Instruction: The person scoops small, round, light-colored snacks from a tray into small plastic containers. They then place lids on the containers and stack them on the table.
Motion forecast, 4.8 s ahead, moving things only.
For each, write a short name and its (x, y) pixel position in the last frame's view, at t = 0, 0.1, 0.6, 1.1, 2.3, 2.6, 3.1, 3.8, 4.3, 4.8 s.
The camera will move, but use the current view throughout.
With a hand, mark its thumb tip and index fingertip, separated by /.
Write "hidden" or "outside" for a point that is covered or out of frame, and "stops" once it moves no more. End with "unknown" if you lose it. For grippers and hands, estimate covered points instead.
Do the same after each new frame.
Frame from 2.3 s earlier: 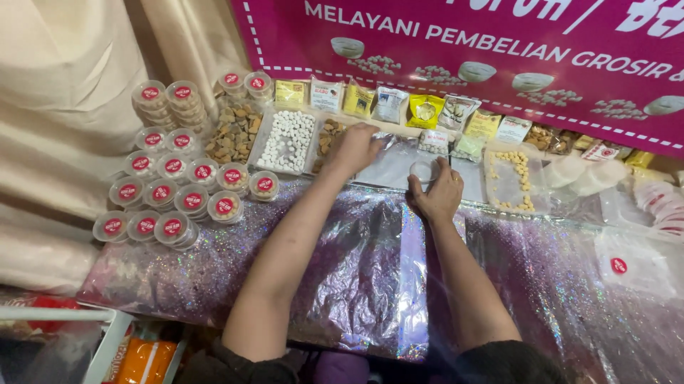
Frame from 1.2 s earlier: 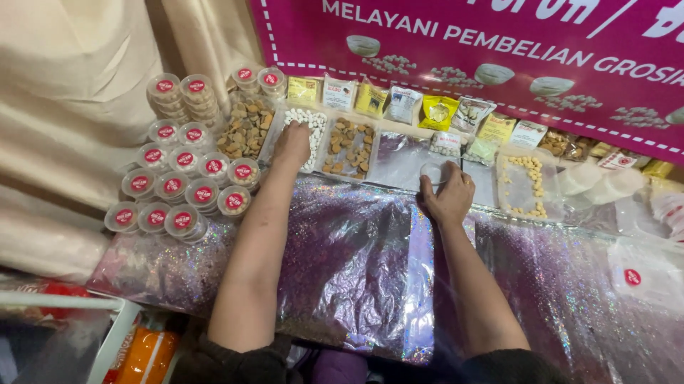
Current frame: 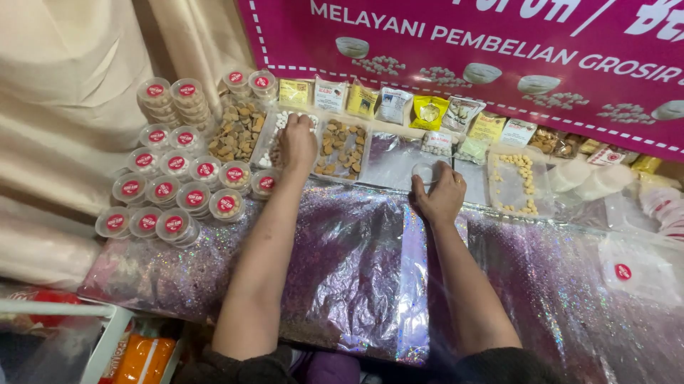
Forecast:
left hand: (309, 135)/(312, 130) (331, 135)/(332, 130) (421, 165)/(425, 160) (426, 178)/(433, 173) (417, 167)/(418, 146) (417, 159)/(413, 134) (343, 124)/(342, 107) (313, 133)/(311, 132) (305, 151)/(309, 145) (298, 147)/(305, 149)

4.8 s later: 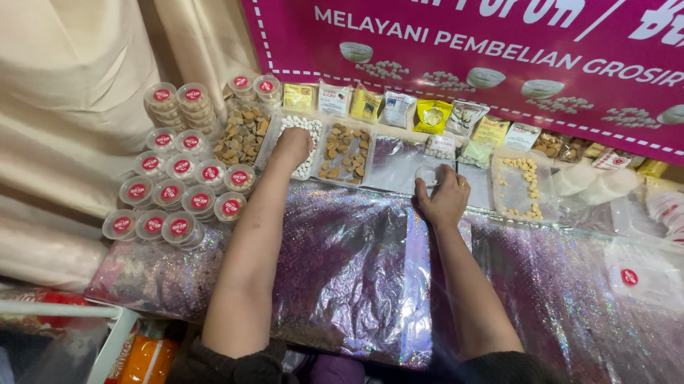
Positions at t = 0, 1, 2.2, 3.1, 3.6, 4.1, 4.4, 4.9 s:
left hand: (303, 149)/(309, 151) (367, 151)/(376, 150) (427, 183)/(435, 181) (425, 181)/(425, 175) (423, 180)/(423, 167) (408, 179)/(411, 170) (402, 174)/(401, 169) (323, 143)/(323, 136)

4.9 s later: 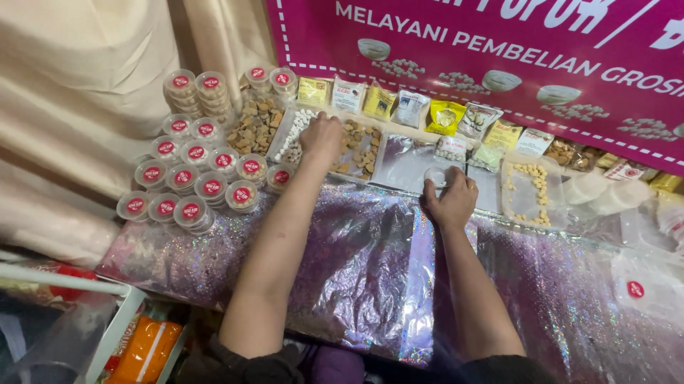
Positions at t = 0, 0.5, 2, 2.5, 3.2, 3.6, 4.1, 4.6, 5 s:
left hand: (334, 140)/(333, 133) (314, 147)/(316, 146) (419, 157)/(427, 156) (440, 179)/(446, 182) (438, 178)/(439, 175) (437, 177)/(435, 177) (438, 177)/(434, 177) (433, 170)/(432, 163) (437, 162)/(439, 148)

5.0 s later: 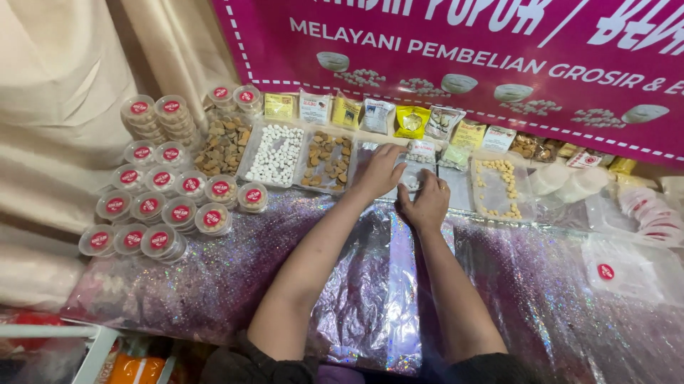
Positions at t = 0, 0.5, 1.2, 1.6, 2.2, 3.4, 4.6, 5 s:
left hand: (406, 165)/(406, 152) (312, 143)/(320, 127) (280, 166)/(287, 157) (277, 165)/(280, 160) (310, 151)/(317, 148) (403, 168)/(401, 158) (410, 171)/(410, 166) (408, 173)/(413, 167)

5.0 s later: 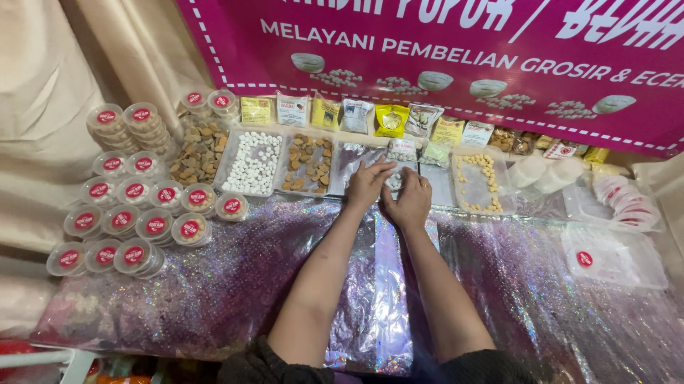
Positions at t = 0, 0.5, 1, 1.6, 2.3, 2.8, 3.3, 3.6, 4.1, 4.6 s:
left hand: (390, 171)/(394, 165) (387, 166)/(392, 167) (397, 175)/(397, 169) (390, 171)/(392, 166) (388, 154)/(384, 143) (282, 160)/(283, 152) (258, 173)/(258, 168) (258, 158)/(260, 154) (261, 145)/(260, 144) (268, 144)/(270, 138)

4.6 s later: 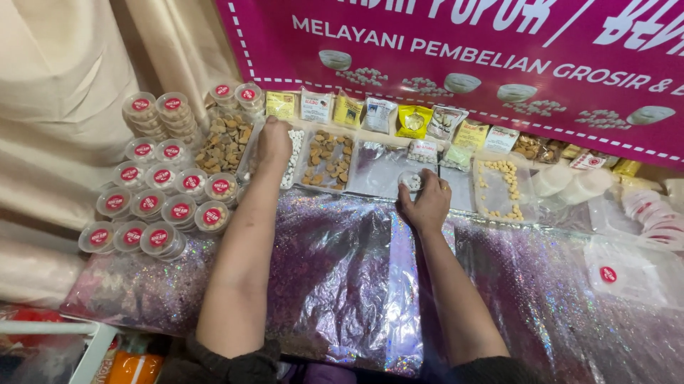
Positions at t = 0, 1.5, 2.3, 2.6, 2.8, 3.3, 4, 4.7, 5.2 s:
clear plastic lids with red labels: (652, 215) (652, 215) (652, 215) (652, 215) (652, 215) (652, 215) (667, 223) (660, 209) (655, 212)
left hand: (288, 139)/(291, 133) (415, 176)/(418, 168) (410, 174)/(408, 173) (409, 174)/(405, 174) (413, 185)/(410, 169) (416, 191)/(410, 166) stops
right hand: (400, 188)/(424, 171) (402, 191)/(423, 172) (401, 190)/(422, 171) (400, 190)/(421, 172) (401, 189)/(421, 172) (411, 194)/(431, 162) (674, 222)/outside (649, 220)/outside (657, 217)/outside

